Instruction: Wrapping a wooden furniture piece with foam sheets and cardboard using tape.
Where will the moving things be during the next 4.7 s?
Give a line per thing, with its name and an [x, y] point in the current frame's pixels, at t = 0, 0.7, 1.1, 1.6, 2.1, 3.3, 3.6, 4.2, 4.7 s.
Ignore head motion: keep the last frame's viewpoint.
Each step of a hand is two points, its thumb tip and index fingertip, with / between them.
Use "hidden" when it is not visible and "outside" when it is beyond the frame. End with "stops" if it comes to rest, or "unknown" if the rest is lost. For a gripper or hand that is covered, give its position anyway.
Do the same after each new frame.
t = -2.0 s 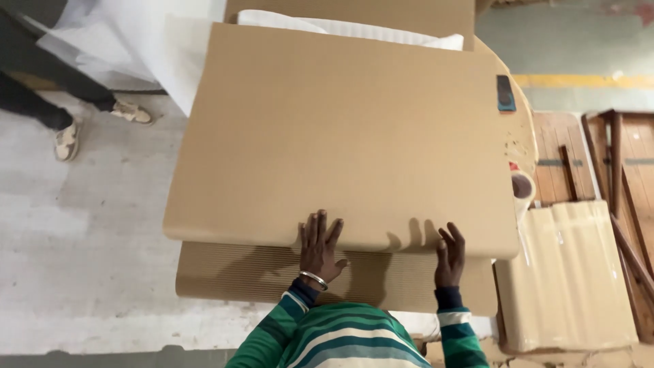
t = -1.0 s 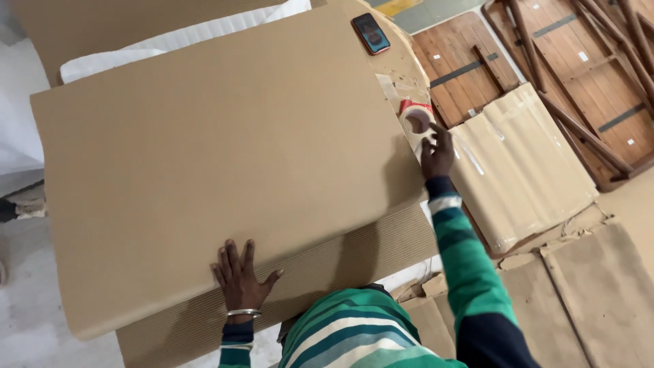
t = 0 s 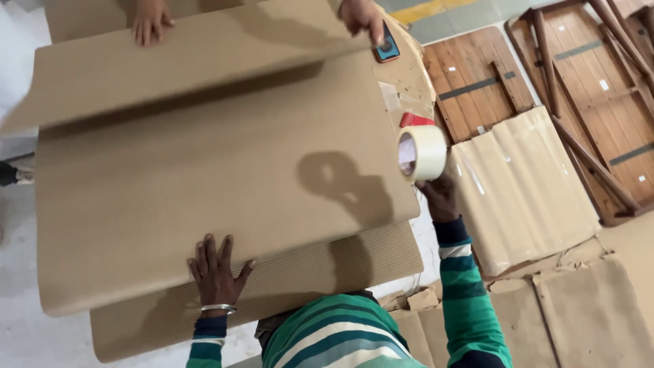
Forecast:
roll of clear packing tape: [421, 153] [238, 229] [202, 259] [204, 262] [209, 266] [205, 282] [203, 281] [220, 268] [188, 272]
left hand: [253, 264]/[228, 237] [238, 255]/[228, 232] [216, 241]/[218, 230] [213, 233]/[214, 232] [217, 240]/[221, 237] [218, 260]/[219, 256] [214, 262]/[216, 256] [203, 246]/[204, 241] [205, 255]/[231, 239]
right hand: [417, 180]/[417, 169] [256, 252]/[259, 238] [223, 287]/[234, 265] [226, 280]/[234, 267] [223, 279]/[232, 271] [218, 272]/[235, 247] [217, 270]/[225, 255] [236, 264]/[237, 260] [194, 282]/[195, 276]

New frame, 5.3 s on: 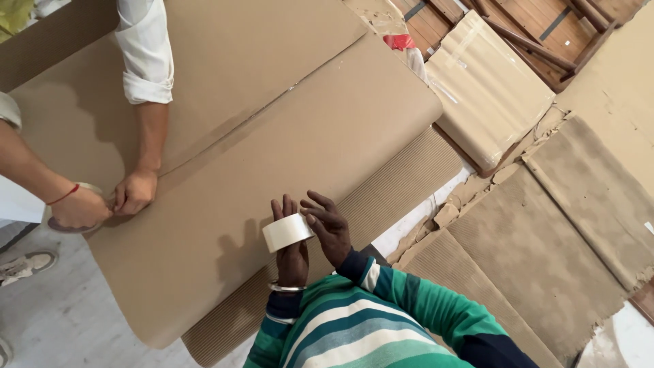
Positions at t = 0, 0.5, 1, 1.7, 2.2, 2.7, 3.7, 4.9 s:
roll of clear packing tape: [287, 232] [286, 243] [304, 273] [336, 269] [345, 258] [349, 247] [343, 121] [339, 123]
large cardboard-wrapped furniture panel: [230, 133] [230, 133] [230, 133] [230, 133] [230, 133] [230, 133] [247, 151] [245, 154]
left hand: [290, 226]/[274, 200] [303, 230]/[296, 205] [327, 202]/[313, 187] [335, 206]/[318, 198] [346, 200]/[321, 192] [345, 196]/[320, 186] [363, 87]/[337, 70] [361, 92]/[336, 69]
right hand: [310, 217]/[302, 211] [310, 226]/[298, 206] [328, 256]/[309, 230] [377, 169]/[365, 157] [388, 96]/[385, 85] [347, 71]/[352, 73] [339, 70]/[332, 78] [344, 82]/[332, 83]

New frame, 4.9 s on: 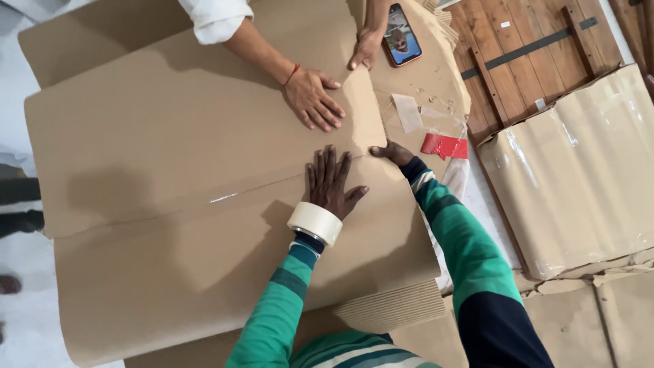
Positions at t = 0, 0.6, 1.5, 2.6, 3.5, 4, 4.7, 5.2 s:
roll of clear packing tape: [315, 223] [313, 223] [305, 222] [330, 241] [327, 192] [333, 172] [328, 196] [336, 227]
large cardboard-wrapped furniture panel: [225, 197] [223, 196] [223, 193] [217, 192] [223, 189] [221, 193] [217, 189] [210, 183]
left hand: [366, 189]/[346, 152] [365, 190]/[346, 153] [366, 210]/[346, 155] [378, 267]/[391, 214] [382, 197]/[373, 182] [382, 189]/[364, 162] [379, 207]/[359, 198] [383, 239]/[371, 233]
right hand: [372, 149]/[365, 138] [389, 169]/[378, 169] [392, 209]/[384, 212] [394, 239]/[387, 224] [347, 232]/[376, 197] [345, 237]/[368, 200] [351, 235]/[368, 212] [361, 262]/[378, 236]

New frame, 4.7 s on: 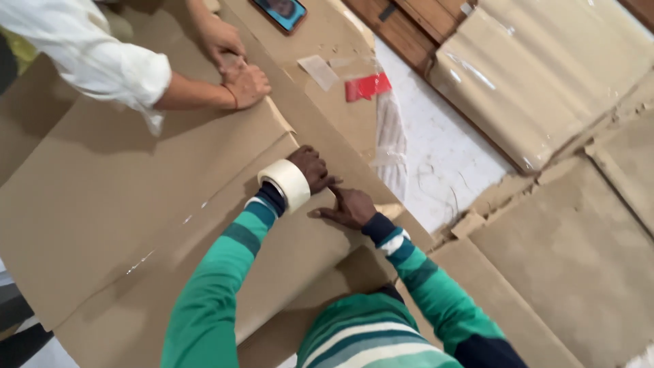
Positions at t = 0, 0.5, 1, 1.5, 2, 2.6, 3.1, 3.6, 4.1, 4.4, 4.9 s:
roll of clear packing tape: [284, 185] [302, 210] [301, 201] [296, 206] [305, 205] [313, 201] [321, 205] [313, 207] [288, 214] stops
large cardboard-wrapped furniture panel: [186, 222] [175, 223] [166, 220] [165, 210] [167, 212] [166, 208] [170, 212] [171, 216] [172, 214] [167, 220] [166, 216]
left hand: [334, 174]/[316, 175] [350, 202]/[339, 202] [346, 195]/[334, 198] [346, 204]/[340, 197] [345, 213]/[337, 198] [339, 206]/[339, 193] [337, 218]/[333, 201] [337, 222]/[332, 204] [337, 223]/[338, 202] [334, 223]/[337, 209] [331, 221]/[332, 207]
right hand: [317, 211]/[329, 184] [339, 231]/[347, 202] [339, 224]/[350, 206] [335, 213]/[367, 191] [336, 221]/[353, 188] [341, 223]/[350, 189] [354, 229]/[359, 198] [345, 219]/[341, 194] [340, 213]/[338, 189] [336, 216]/[333, 186] [337, 199]/[346, 176]

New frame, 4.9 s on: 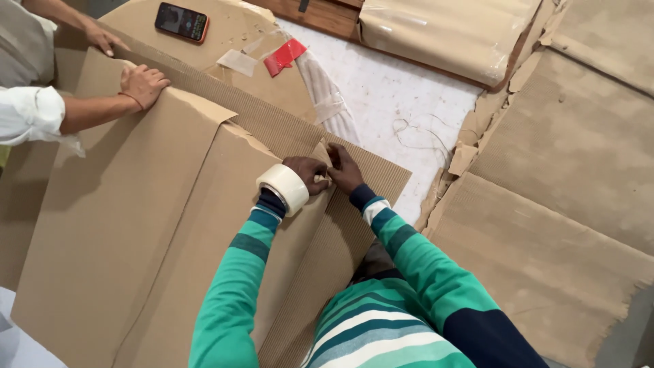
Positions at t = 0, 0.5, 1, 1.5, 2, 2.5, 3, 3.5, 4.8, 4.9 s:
roll of clear packing tape: [282, 189] [286, 190] [287, 222] [288, 229] [244, 226] [246, 227] [254, 232] [256, 230] [280, 233] [279, 235]
large cardboard-wrapped furniture panel: [176, 233] [176, 245] [168, 250] [170, 261] [173, 256] [169, 255] [162, 258] [156, 268] [164, 272] [164, 274]
left hand: [327, 184]/[323, 172] [330, 183]/[329, 172] [330, 210]/[326, 202] [328, 217]/[324, 210] [273, 180]/[256, 159] [271, 178]/[266, 177] [286, 180]/[281, 187] [289, 187]/[287, 179] [323, 226]/[293, 175] [323, 223]/[292, 176]
right hand: [329, 169]/[328, 144] [325, 166]/[318, 155] [318, 175]/[307, 183] [307, 182]/[299, 200] [288, 203]/[279, 180] [296, 228]/[288, 193] [298, 211]/[295, 195] [298, 204]/[297, 191] [308, 197]/[302, 173] [309, 192]/[304, 172]

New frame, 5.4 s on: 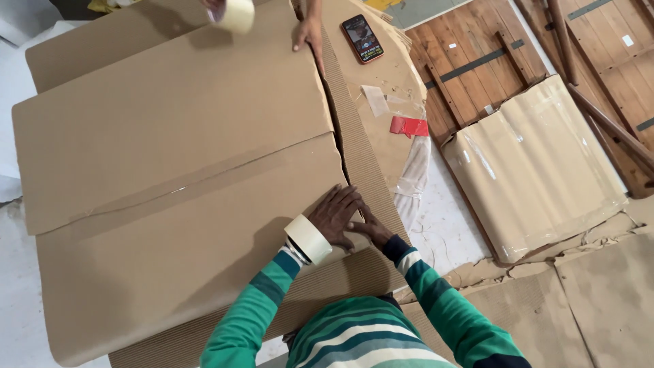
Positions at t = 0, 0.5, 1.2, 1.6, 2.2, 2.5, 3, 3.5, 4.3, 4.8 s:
roll of clear packing tape: [308, 239] [272, 342] [279, 333] [280, 330] [278, 330] [278, 329] [277, 330] [277, 325] stops
large cardboard-wrapped furniture panel: [192, 186] [187, 192] [190, 193] [191, 187] [191, 178] [194, 174] [190, 178] [191, 173] [185, 172] [183, 177]
left hand: [352, 248]/[361, 200] [302, 294]/[311, 288] [264, 285]/[280, 272] [262, 284]/[280, 268] [252, 283]/[277, 262] [251, 282]/[276, 260] [246, 284]/[272, 259] [244, 282]/[271, 257] [244, 277]/[269, 255] [247, 276]/[272, 256]
right hand: [350, 223]/[353, 197] [350, 221]/[355, 192] [350, 227]/[353, 197] [347, 223]/[352, 191] [341, 220]/[342, 181] [341, 220]/[343, 182] [335, 219]/[335, 181] [335, 218]/[336, 181] [334, 213]/[335, 178] [335, 213]/[337, 181]

